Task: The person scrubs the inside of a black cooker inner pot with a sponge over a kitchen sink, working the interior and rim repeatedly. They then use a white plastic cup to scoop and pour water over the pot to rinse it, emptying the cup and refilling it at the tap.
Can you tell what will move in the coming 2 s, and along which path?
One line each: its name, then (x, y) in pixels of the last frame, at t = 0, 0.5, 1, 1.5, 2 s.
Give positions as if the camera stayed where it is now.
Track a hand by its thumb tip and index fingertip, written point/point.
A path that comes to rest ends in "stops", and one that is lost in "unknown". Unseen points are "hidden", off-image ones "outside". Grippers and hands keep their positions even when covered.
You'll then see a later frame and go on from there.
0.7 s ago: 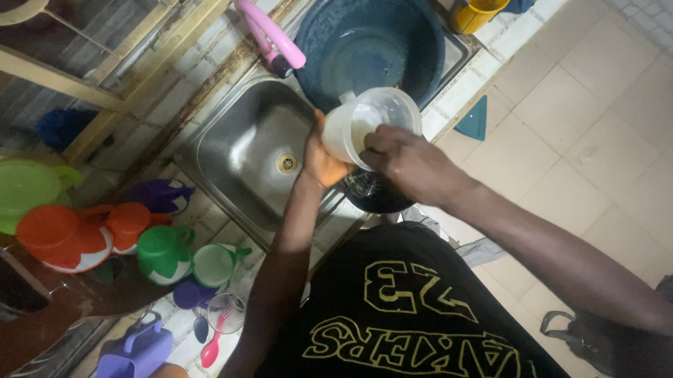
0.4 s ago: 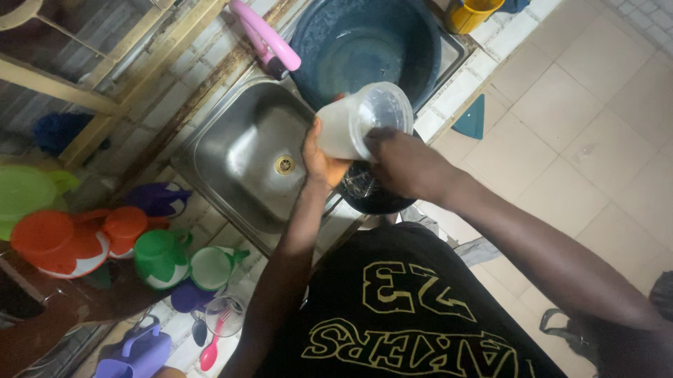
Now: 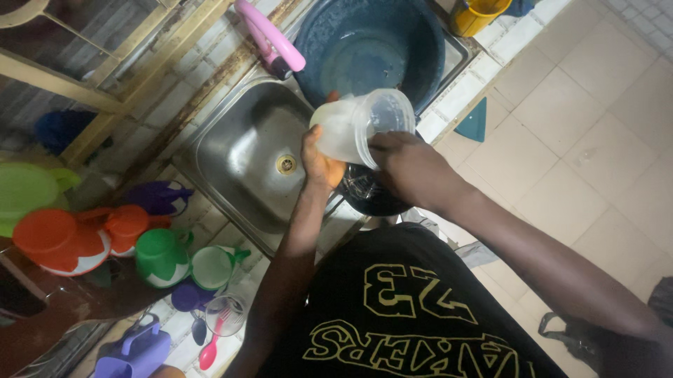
translucent white plastic cup with handle: (362, 128) (374, 132) (365, 130) (378, 137) (368, 137)
small scrubbing sponge: (376, 144) (383, 146) (372, 116) (372, 136) (364, 138)
left hand: (314, 126)/(333, 93) (327, 116)/(359, 109) (318, 123)/(361, 116) (332, 126)/(372, 125) (322, 124)/(361, 122)
right hand: (374, 177)/(368, 156) (382, 179)/(373, 158) (384, 133)/(377, 127) (384, 152)/(370, 150) (395, 157)/(376, 155)

